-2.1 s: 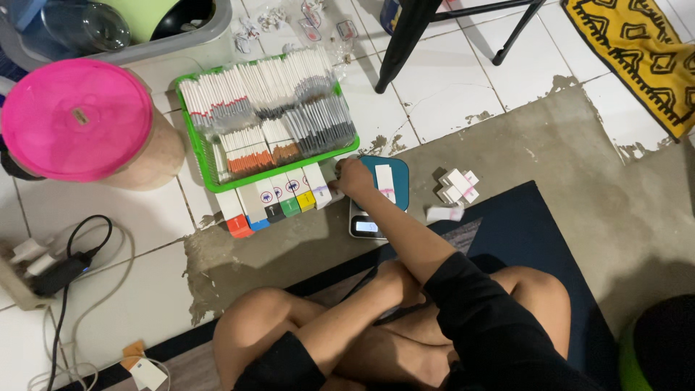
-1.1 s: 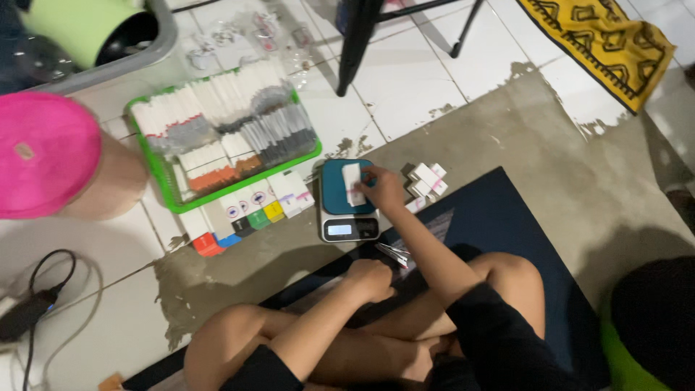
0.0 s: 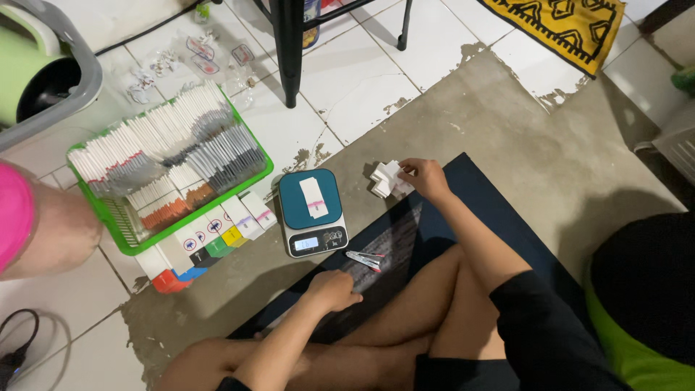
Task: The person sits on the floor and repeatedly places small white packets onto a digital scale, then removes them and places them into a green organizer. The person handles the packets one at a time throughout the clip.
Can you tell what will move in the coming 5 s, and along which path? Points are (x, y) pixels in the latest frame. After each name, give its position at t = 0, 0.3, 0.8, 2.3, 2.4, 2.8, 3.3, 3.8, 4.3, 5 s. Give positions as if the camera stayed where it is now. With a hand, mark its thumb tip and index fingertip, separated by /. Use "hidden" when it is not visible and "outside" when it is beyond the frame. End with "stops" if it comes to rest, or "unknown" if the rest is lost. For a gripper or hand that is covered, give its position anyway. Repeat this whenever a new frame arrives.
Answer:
white packet stack with pink stripe: (314, 198) (314, 198) (314, 198) (314, 198) (314, 198) (314, 198) (314, 198) (314, 199) (314, 210) (282, 199)
small white packet with pink stripe: (400, 182) (393, 179) stops
left hand: (358, 296)/(343, 294) (359, 295)/(344, 299) (358, 296)/(344, 299) (359, 297)/(344, 301) (359, 297)/(345, 301) (358, 298)/(345, 300) (359, 298)/(345, 296) (364, 302)/(350, 298) (331, 250)/(319, 262) (283, 206)/(288, 205)
right hand: (401, 174)/(401, 167) (395, 173)/(395, 166) (395, 175)/(396, 168) (387, 186)/(388, 166) (386, 187)/(388, 166) (388, 186)/(387, 169) (369, 194)/(371, 182) (316, 219)/(311, 204) (322, 224)/(321, 221) (331, 252)/(324, 241)

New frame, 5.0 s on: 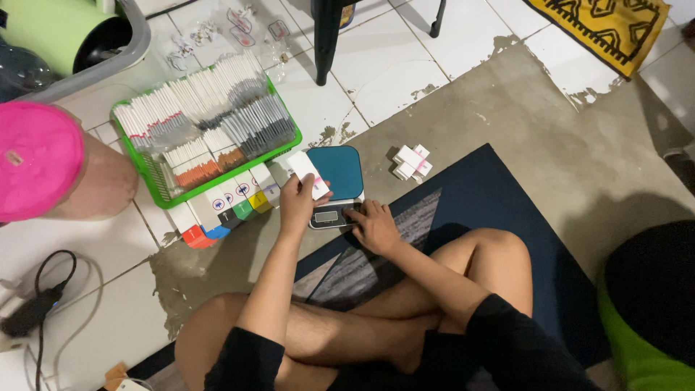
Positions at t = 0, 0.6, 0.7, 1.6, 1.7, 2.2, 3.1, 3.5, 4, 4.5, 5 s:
white packet stack with pink stripe: (307, 174) (305, 172) (307, 172) (321, 179) (334, 184) (347, 189) (338, 194) (352, 224) (353, 235) (346, 170) (337, 174)
left hand: (311, 178)/(315, 178) (312, 179)/(313, 177) (314, 180)/(314, 178) (332, 184)/(330, 185) (342, 186)/(337, 184) (337, 193)/(332, 190) (326, 198)/(323, 195) (337, 222)/(336, 217) (330, 240)/(329, 237) (342, 255)/(331, 260) (348, 260)/(335, 263)
right hand: (352, 227)/(346, 215) (370, 236)/(364, 216) (380, 232)/(378, 215) (350, 225)/(356, 206) (341, 210)/(346, 191) (359, 193)/(359, 185) (356, 195)/(353, 190) (369, 225)/(369, 221) (369, 236)/(369, 231) (361, 177)/(363, 174) (367, 180)/(369, 175)

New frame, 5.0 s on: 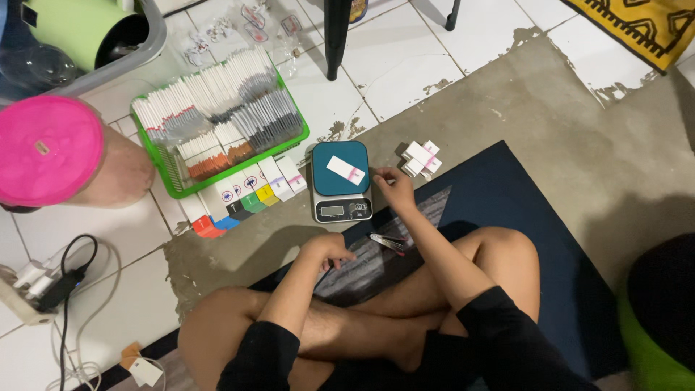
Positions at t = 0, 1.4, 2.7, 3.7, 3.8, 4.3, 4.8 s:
white packet stack with pink stripe: (346, 171) (351, 230) (351, 227) (353, 231) (347, 225) (298, 163) (291, 165)
left hand: (356, 257)/(343, 259) (344, 235)/(346, 233) (344, 236)/(332, 230) (352, 233)/(353, 232) (347, 227)/(349, 227) (325, 209)/(318, 206) (323, 205)/(319, 199)
right hand: (376, 177)/(378, 172) (363, 236)/(361, 229) (371, 243)/(372, 239) (358, 228)/(360, 224) (351, 221)/(353, 218) (301, 159)/(303, 155) (294, 165)/(296, 161)

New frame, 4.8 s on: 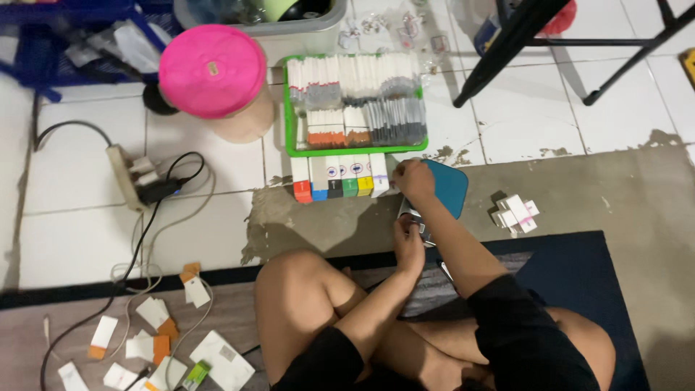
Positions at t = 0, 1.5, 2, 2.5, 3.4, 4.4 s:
white packet stack with pink stripe: (394, 174) (395, 202) stops
small metal stapler: (445, 270) (445, 270) (445, 270) (445, 270) (464, 270) (462, 267)
left hand: (414, 225)/(410, 217) outside unknown
right hand: (397, 175)/(399, 172) (523, 313)/(516, 302) (527, 323)/(516, 309) (497, 304)/(494, 296) (466, 282)/(471, 271) (454, 270)/(459, 259)

